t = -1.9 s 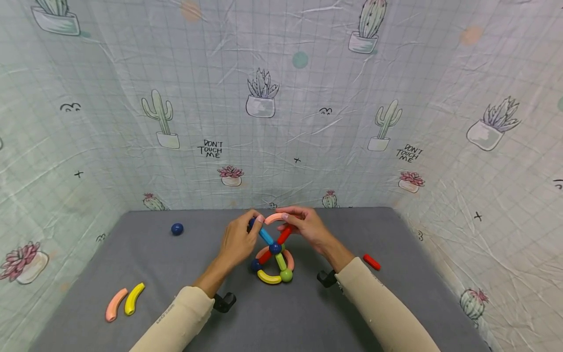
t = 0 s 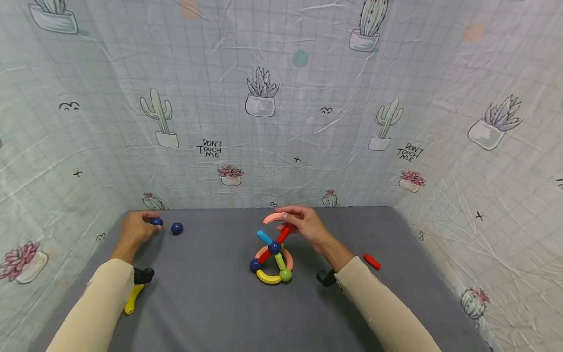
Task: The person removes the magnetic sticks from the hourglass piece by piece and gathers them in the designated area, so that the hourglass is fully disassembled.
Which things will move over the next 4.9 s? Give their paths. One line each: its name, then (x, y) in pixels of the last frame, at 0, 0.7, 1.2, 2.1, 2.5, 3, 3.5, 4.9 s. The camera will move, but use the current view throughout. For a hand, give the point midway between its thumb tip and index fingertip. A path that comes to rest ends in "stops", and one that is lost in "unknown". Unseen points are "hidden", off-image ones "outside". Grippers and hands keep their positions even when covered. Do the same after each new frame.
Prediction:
pink curved stick: (274, 216) (274, 216) (274, 216) (269, 215) (272, 216) (248, 215) (219, 214) hidden
left hand: (156, 223) (162, 218) (234, 206) (265, 217) (274, 218) (271, 212) (221, 212) unknown

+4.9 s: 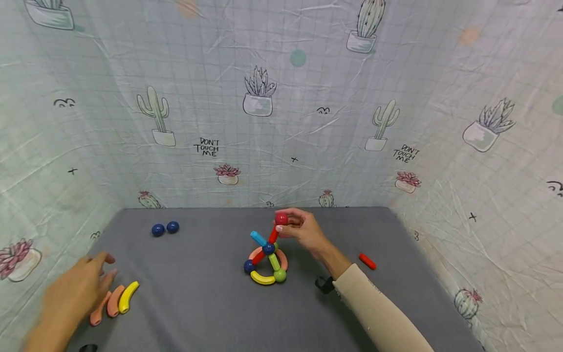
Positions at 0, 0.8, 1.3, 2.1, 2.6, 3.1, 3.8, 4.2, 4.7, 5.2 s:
red ball: (281, 219) (281, 219) (279, 221) (236, 204) (196, 222) (191, 228) stops
red straight stick: (274, 236) (274, 236) (274, 236) (274, 236) (274, 236) (274, 236) (274, 236) (273, 236) (275, 237) (294, 237)
right hand: (275, 221) (273, 224) (272, 226) (273, 225) (273, 227) (273, 228) (271, 232) (267, 238) (268, 243) (289, 245)

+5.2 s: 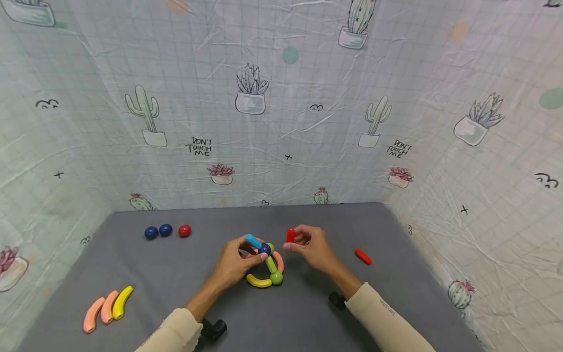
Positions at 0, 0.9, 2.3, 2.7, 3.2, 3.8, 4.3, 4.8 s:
red straight stick: (290, 236) (365, 243) (372, 254) stops
light blue straight stick: (254, 242) (254, 242) (254, 242) (253, 241) (257, 237) (280, 228) (325, 231) (374, 243)
right hand: (285, 244) (364, 249) (279, 236) (252, 244) (254, 243) (276, 233) (325, 237) (374, 249)

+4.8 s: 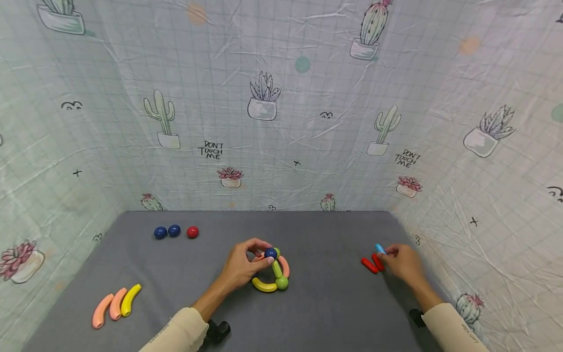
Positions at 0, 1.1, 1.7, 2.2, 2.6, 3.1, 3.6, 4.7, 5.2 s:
light blue straight stick: (381, 250) (388, 262) stops
dark blue ball: (271, 253) (271, 253) (271, 254) (270, 254) (270, 254) (269, 255) (269, 256) (223, 233) (203, 238)
left hand: (270, 255) (271, 256) (271, 257) (270, 258) (269, 258) (270, 258) (269, 257) (223, 234) (200, 240)
right hand: (381, 257) (329, 247) (273, 255) (267, 259) (267, 259) (269, 259) (266, 261) stops

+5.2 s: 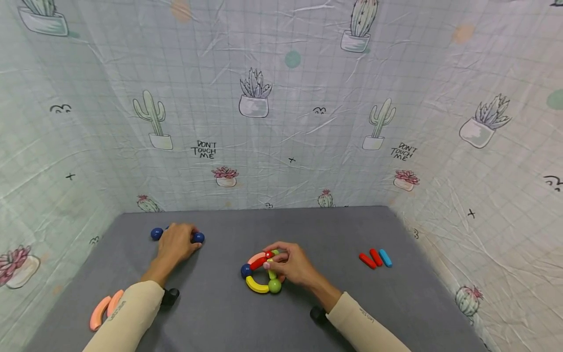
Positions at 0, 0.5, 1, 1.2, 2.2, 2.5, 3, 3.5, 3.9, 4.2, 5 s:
lime green straight stick: (272, 273) (272, 273) (272, 273) (272, 273) (272, 272) (272, 271) (302, 259) (352, 248) (368, 252) (361, 255) (360, 258)
left hand: (196, 240) (214, 241) (254, 268) (253, 271) (250, 272) (251, 271) stops
right hand: (261, 261) (261, 260) (261, 259) (262, 260) (267, 280) (269, 278) (298, 266) (350, 254) (367, 259) (361, 262) (325, 255)

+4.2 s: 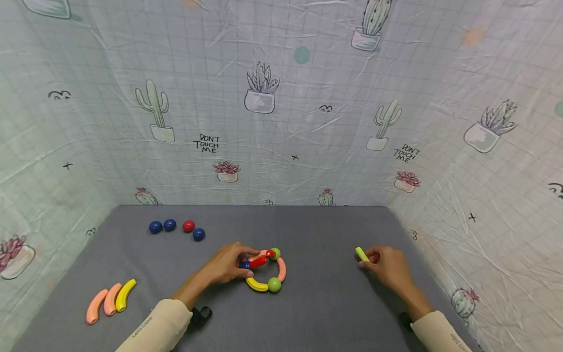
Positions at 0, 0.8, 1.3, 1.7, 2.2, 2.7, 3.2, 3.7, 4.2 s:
red straight stick: (270, 254) (270, 254) (270, 254) (273, 249) (276, 242) (310, 235) (352, 245) (376, 263) (376, 272)
right hand: (361, 262) (326, 254) (275, 257) (269, 256) (273, 250) (306, 245) (350, 255) (376, 274) (379, 280)

